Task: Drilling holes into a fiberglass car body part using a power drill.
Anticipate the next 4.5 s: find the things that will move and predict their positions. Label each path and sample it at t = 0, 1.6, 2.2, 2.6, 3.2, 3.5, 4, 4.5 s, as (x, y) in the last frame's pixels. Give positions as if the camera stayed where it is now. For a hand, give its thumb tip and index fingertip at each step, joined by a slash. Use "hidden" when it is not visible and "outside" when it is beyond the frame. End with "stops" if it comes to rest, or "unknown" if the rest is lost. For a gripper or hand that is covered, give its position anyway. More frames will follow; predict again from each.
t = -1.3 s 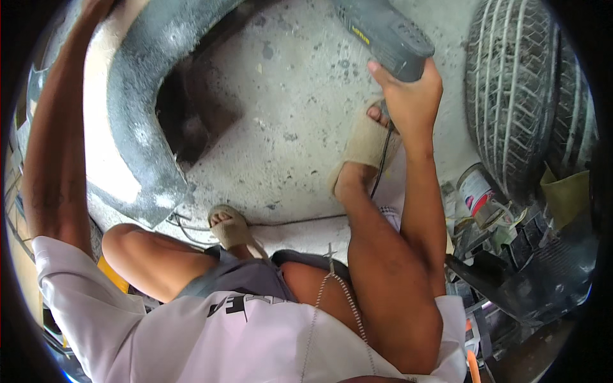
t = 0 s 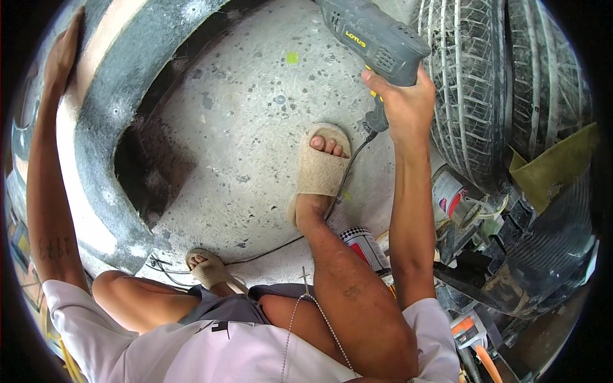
gray Lotus power drill: (377, 40) (370, 42) (388, 22) (406, 21) (403, 18) (394, 17) (383, 6) (368, 2)
left hand: (77, 19)/(74, 20) (76, 22)/(75, 26) (73, 23)/(70, 22) (74, 19)/(76, 30) (76, 20)/(75, 20) (75, 22)/(74, 19) (93, 11)/(91, 23) (87, 9)/(88, 25)
right hand: (368, 73)/(382, 54) (359, 73)/(378, 57) (385, 48)/(397, 36) (397, 30)/(405, 6) (399, 29)/(414, 6) (392, 36)/(407, 4) (397, 36)/(415, 15) (389, 40)/(417, 11)

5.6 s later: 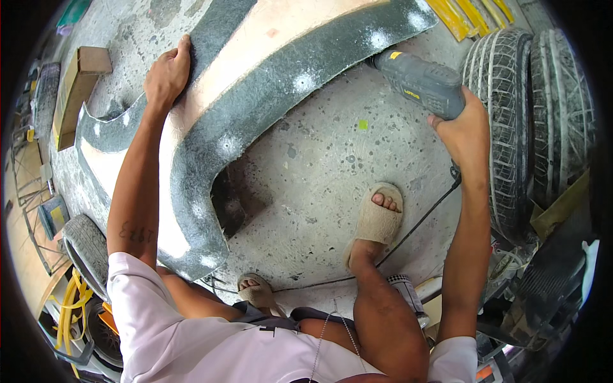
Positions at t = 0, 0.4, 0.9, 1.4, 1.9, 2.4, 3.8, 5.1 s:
gray Lotus power drill: (423, 82) (411, 82) (461, 113) (456, 97) (451, 97) (463, 93) (489, 124) (490, 124)
left hand: (187, 38)/(181, 52) (182, 39)/(177, 53) (170, 43)/(162, 51) (168, 43)/(160, 50) (168, 45)/(158, 49) (171, 44)/(163, 45) (171, 43)/(163, 49) (173, 40)/(165, 50)
right hand: (436, 114)/(451, 92) (425, 109)/(441, 90) (456, 141)/(467, 128) (445, 114)/(454, 108) (441, 118)/(455, 108) (452, 116)/(461, 112) (467, 88)/(489, 87) (466, 85)/(491, 80)

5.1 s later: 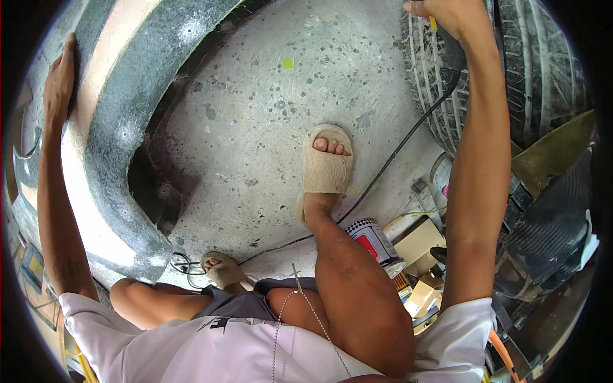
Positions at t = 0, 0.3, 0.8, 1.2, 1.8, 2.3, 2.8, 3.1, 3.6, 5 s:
gray Lotus power drill: (450, 50) (451, 51) (450, 51) (452, 49) outside (409, 73) (325, 105) (311, 69) (316, 50) (306, 54)
left hand: (70, 42)/(69, 53) (72, 43)/(71, 53) (71, 40)/(71, 50) (74, 40)/(72, 49) (73, 42)/(73, 56) (53, 58)/(57, 67) (326, 53)/(333, 70) (314, 41)/(333, 44) (331, 21)/(328, 30) outside
right hand: (417, 6)/(450, 3) (417, 7)/(449, 1) (416, 6)/outside (414, 10)/(450, 1) (390, 12)/outside (402, 113)/(424, 97) (347, 156)/(364, 126) (324, 122)/(338, 79) (339, 85)/(346, 55) (309, 95)/(329, 55)

